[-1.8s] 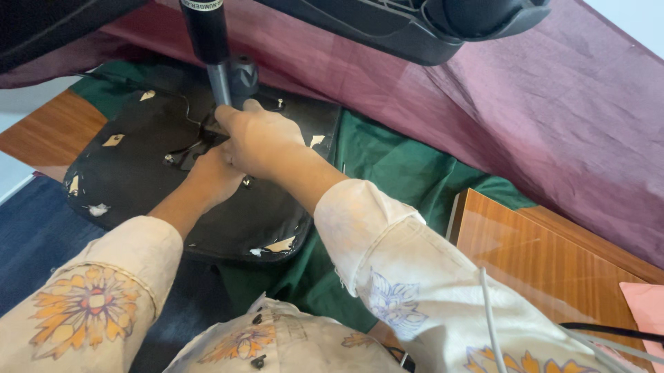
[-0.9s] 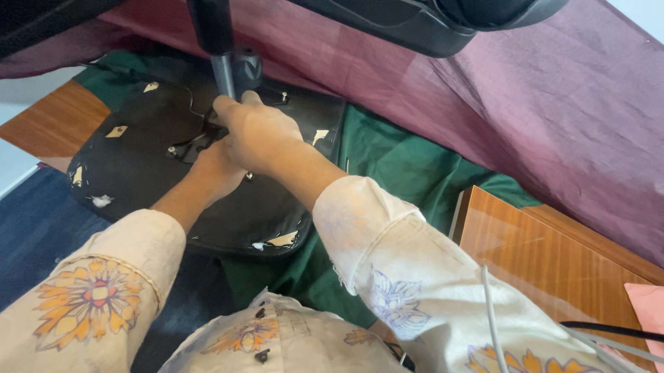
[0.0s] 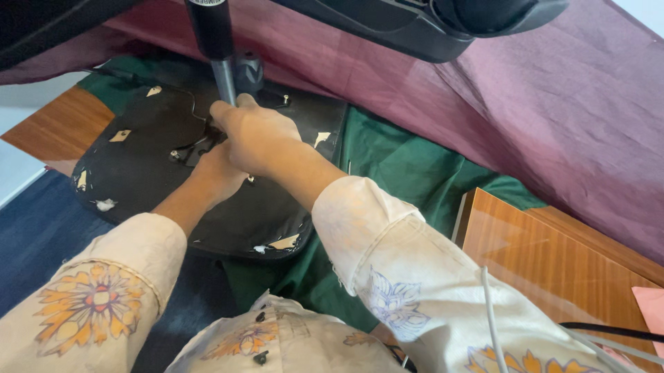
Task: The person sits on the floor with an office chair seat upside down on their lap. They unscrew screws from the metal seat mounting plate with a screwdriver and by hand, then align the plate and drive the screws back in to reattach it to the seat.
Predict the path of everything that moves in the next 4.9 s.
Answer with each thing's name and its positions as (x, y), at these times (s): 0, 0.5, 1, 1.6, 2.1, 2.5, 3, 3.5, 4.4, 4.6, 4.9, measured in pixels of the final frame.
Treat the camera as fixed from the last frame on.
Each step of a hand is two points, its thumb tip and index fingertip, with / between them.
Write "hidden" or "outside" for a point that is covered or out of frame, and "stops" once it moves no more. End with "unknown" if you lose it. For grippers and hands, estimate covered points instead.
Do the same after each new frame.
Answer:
screwdriver: hidden (249, 181) (246, 172) (228, 173) hidden hidden hidden (244, 185) (249, 177) (250, 175) (247, 182)
small silver screw: (251, 179) (251, 190) (249, 191) (246, 193) (245, 195) (247, 194) (247, 196) (245, 194) (255, 184) (253, 186) (253, 189)
left hand: (254, 158)/(248, 149) (245, 219)/(238, 184) (269, 183)/(252, 156) (246, 171)/(234, 150) (248, 170)/(242, 148) (245, 172)/(240, 157) (248, 169)/(241, 160) (252, 195)/(240, 168) (247, 225)/(241, 184) (246, 226)/(240, 187) (236, 220)/(227, 188)
right hand: (241, 150)/(224, 123) (250, 156)/(235, 129) (245, 157)/(259, 135) (237, 171)/(227, 133) (235, 170)/(229, 133) (235, 165)/(222, 137) (230, 167)/(217, 139) (231, 159)/(227, 129) (248, 145)/(238, 114) (248, 141)/(249, 112) (247, 157)/(237, 117)

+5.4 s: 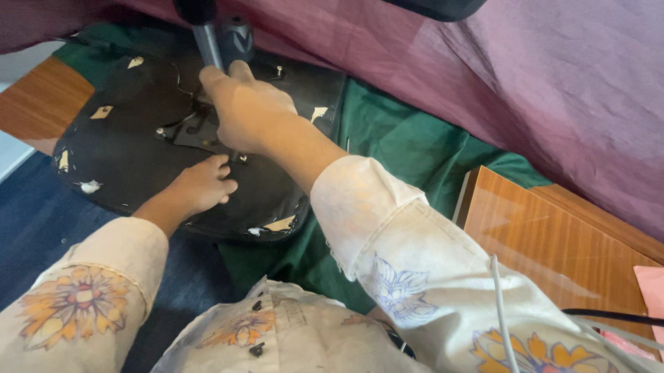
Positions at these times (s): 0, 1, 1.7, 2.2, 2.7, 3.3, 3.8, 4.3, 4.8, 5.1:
screwdriver: (234, 152) hidden hidden hidden (240, 132) hidden hidden hidden hidden hidden
left hand: (232, 183)/(223, 153) (243, 134)/(235, 118) (248, 125)/(240, 113) (246, 130)/(244, 117) (249, 130)/(246, 112) (250, 129)/(242, 115) (251, 125)/(245, 112) (249, 125)/(243, 117) stops
right hand: (232, 127)/(212, 84) (228, 126)/(215, 82) (235, 126)/(225, 89) (245, 125)/(231, 92) (244, 130)/(237, 92) (238, 128)/(228, 91) (237, 117)/(225, 85) (234, 118)/(225, 85) (233, 116)/(220, 82) (233, 114)/(222, 80)

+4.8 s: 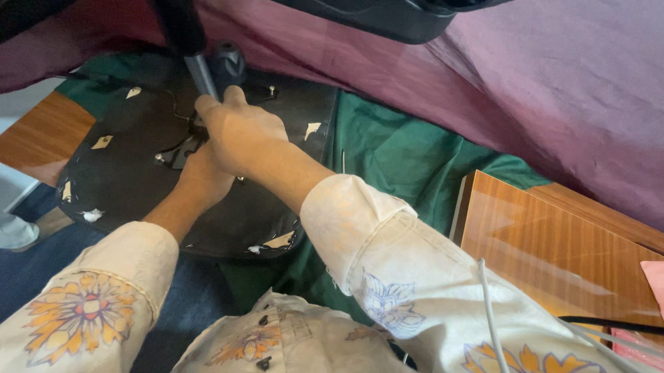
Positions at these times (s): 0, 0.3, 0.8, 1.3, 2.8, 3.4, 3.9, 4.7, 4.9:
left hand: (239, 152)/(233, 142) (240, 151)/(235, 142) (240, 155)/(233, 143) (239, 190)/(236, 175) (237, 196)/(236, 180) (235, 196)/(235, 185) (236, 192)/(231, 185) (239, 197)/(239, 186) (239, 198)/(241, 187)
right hand: (223, 142)/(209, 109) (223, 140)/(211, 107) (225, 156)/(210, 110) (225, 153)/(212, 119) (221, 150)/(215, 116) (229, 171)/(210, 130) (228, 182)/(201, 130) (229, 175)/(200, 135) (223, 168)/(199, 130)

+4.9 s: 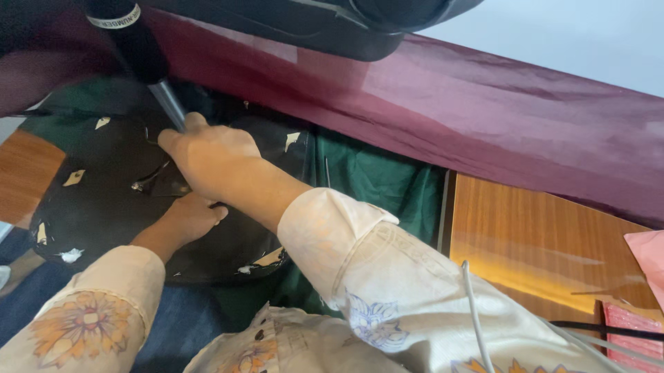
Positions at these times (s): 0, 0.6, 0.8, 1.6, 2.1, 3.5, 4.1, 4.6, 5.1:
left hand: (224, 211)/(225, 199) (223, 211)/(224, 204) (222, 214)/(221, 200) (222, 215)/(215, 185) (222, 217)/(215, 190) (220, 218)/(215, 188) (220, 218)/(216, 186) (222, 220)/(216, 193) (225, 220)/(218, 188)
right hand: (200, 183)/(170, 146) (195, 173)/(176, 144) (206, 193)/(181, 145) (204, 183)/(193, 136) (211, 184)/(183, 141) (193, 174)/(181, 145) (197, 174)/(186, 143) stops

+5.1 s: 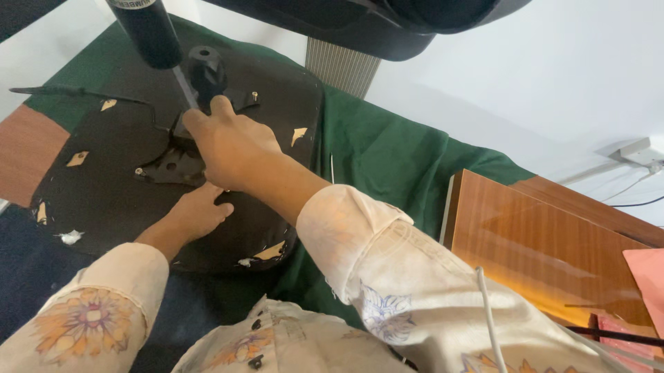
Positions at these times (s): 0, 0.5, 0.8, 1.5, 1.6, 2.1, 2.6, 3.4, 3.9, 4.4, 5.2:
screwdriver: hidden hidden hidden hidden hidden hidden (218, 174) (211, 151) stops
left hand: (229, 208)/(224, 175) (233, 212)/(220, 178) (237, 215)/(221, 178) (237, 219)/(224, 173) (234, 214)/(222, 169) (228, 221)/(221, 178) (227, 227)/(225, 191) (224, 148)/(213, 142) (221, 152)/(218, 135) (229, 152)/(225, 141) (233, 154)/(224, 142)
right hand: (212, 163)/(196, 123) (217, 160)/(206, 121) (220, 164)/(198, 124) (211, 154)/(195, 127) (207, 151)/(199, 123) (220, 156)/(196, 124) (223, 147)/(215, 116) (217, 149)/(215, 119) (213, 154)/(204, 121) (211, 148)/(211, 118) (213, 150)/(202, 124)

